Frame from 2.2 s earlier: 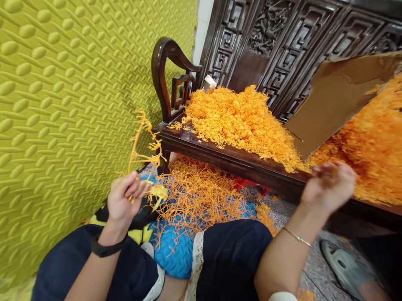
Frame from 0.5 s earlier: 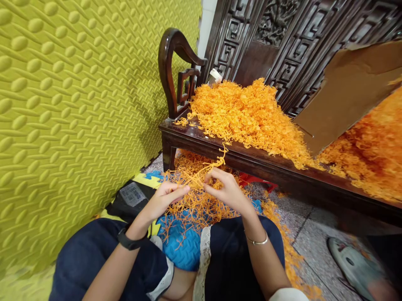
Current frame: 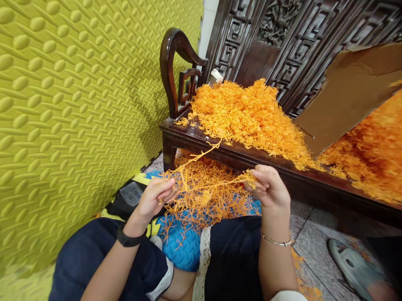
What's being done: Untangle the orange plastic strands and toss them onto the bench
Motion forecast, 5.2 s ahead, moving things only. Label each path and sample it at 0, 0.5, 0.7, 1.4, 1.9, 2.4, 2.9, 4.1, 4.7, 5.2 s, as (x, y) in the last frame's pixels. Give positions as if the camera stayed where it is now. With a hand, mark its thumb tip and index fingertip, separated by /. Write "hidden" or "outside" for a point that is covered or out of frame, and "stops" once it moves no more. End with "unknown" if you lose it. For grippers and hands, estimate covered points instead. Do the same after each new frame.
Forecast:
orange plastic branching strand: (192, 171) (164, 157) (172, 157) (190, 165) (183, 160) (177, 161) (181, 162) (184, 164) (169, 160) (77, 152)
left hand: (170, 175)/(151, 197) (148, 162)/(133, 185) (163, 167)/(147, 190) (178, 173)/(161, 193) (176, 169)/(163, 190) (170, 167)/(160, 188) (172, 168)/(162, 188) (176, 170)/(166, 187) (158, 162)/(148, 182) (59, 164)/(62, 181)

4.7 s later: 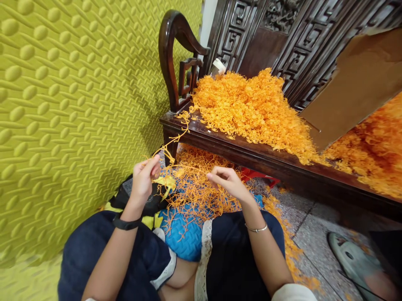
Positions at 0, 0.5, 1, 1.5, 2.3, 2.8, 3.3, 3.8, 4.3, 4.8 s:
orange plastic branching strand: (171, 155) (77, 146) (140, 147) (168, 153) (181, 157) (190, 156) (174, 157) (173, 157) (183, 164) (155, 144)
left hand: (160, 157)/(150, 176) (60, 158)/(63, 175) (121, 148)/(117, 170) (161, 155)/(152, 174) (178, 166)/(169, 188) (179, 166)/(170, 187) (162, 156)/(152, 178) (164, 157)/(153, 178) (163, 155)/(152, 176) (137, 147)/(138, 166)
right hand: (209, 176)/(214, 185) (354, 162)/(343, 177) (286, 152)/(305, 134) (263, 155)/(272, 142) (193, 186)/(188, 170) (201, 167)/(200, 170) (196, 183)/(189, 177) (191, 181)/(197, 185) (219, 182)/(228, 190) (332, 155)/(351, 142)

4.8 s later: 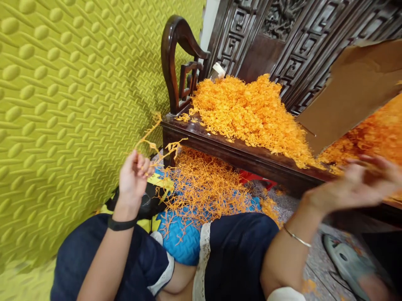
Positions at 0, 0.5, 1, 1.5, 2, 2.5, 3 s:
orange plastic branching strand: (156, 146) (178, 168) (174, 166) (174, 161) (175, 170) (130, 155) (164, 143)
left hand: (137, 149)/(138, 168) (175, 159)/(186, 160) (184, 167)/(193, 157) (184, 166)/(195, 167) (174, 162)/(173, 169) (115, 145)/(126, 155) (134, 150)/(138, 181)
right hand: (328, 160)/(346, 148) (250, 160)/(254, 148) (188, 192)/(181, 177) (186, 184)/(184, 190) (172, 201)/(172, 211) (209, 173)/(202, 169) (267, 150)/(270, 145)

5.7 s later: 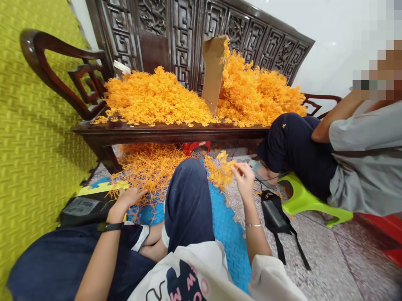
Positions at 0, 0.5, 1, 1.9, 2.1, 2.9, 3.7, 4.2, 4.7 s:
leafy orange plastic sprig: (220, 171) (189, 142) (129, 172) (118, 164) (116, 152) (145, 159) (139, 166) (132, 162) (137, 161)
left hand: (147, 190)/(143, 184) (142, 177)/(154, 163) (90, 173)/(100, 159) (104, 160)/(110, 170) (103, 151)/(109, 162) (135, 159)/(136, 171) (128, 157)/(131, 169) (124, 155)/(131, 160) (132, 163)/(138, 165)
right hand: (231, 168)/(231, 168) (214, 139)/(208, 131) (153, 176)/(147, 164) (120, 155)/(121, 155) (117, 131)/(117, 133) (152, 133)/(148, 136) (199, 108)/(204, 103) (173, 123)/(173, 122) (132, 164)/(121, 143)

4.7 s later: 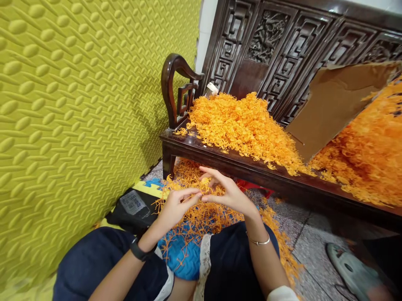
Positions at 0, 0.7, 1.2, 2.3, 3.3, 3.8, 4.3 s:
leafy orange plastic sprig: (202, 191) (210, 194) (214, 195) (200, 193) (202, 195) (200, 214) (193, 204)
left hand: (201, 195)/(203, 196) (214, 203)/(210, 211) (216, 202)/(213, 213) (199, 194)/(199, 203) (203, 198)/(198, 211) (209, 213)/(201, 230) (199, 202)/(198, 213)
right hand: (203, 200)/(200, 168) (227, 169)/(223, 172) (239, 166)/(237, 169) (266, 105)/(276, 92) (208, 179)/(210, 178) (288, 166)/(291, 173) unknown

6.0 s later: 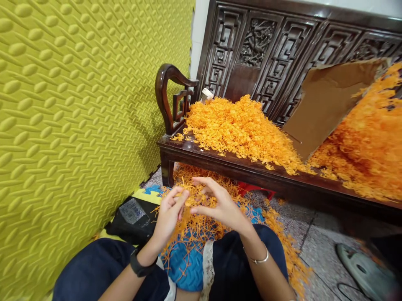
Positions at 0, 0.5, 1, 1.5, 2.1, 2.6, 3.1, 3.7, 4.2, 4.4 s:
leafy orange plastic sprig: (187, 205) (204, 210) (198, 207) (188, 204) (184, 208) (189, 213) (186, 204) (160, 235) (172, 212) (174, 214)
left hand: (189, 190)/(187, 197) (204, 208)/(197, 219) (200, 199)/(197, 209) (189, 190)/(193, 189) (180, 186)/(188, 175) (190, 194)/(196, 187) (179, 202)/(179, 222) (102, 237)/(135, 239) (144, 196)/(149, 217) (151, 194)/(155, 219)
right hand: (193, 207)/(191, 181) (231, 177)/(227, 179) (289, 135)/(275, 135) (217, 171)/(212, 167) (204, 178)/(206, 174) (191, 189)/(189, 185) (188, 211)/(194, 217) (237, 229)/(227, 231) unknown

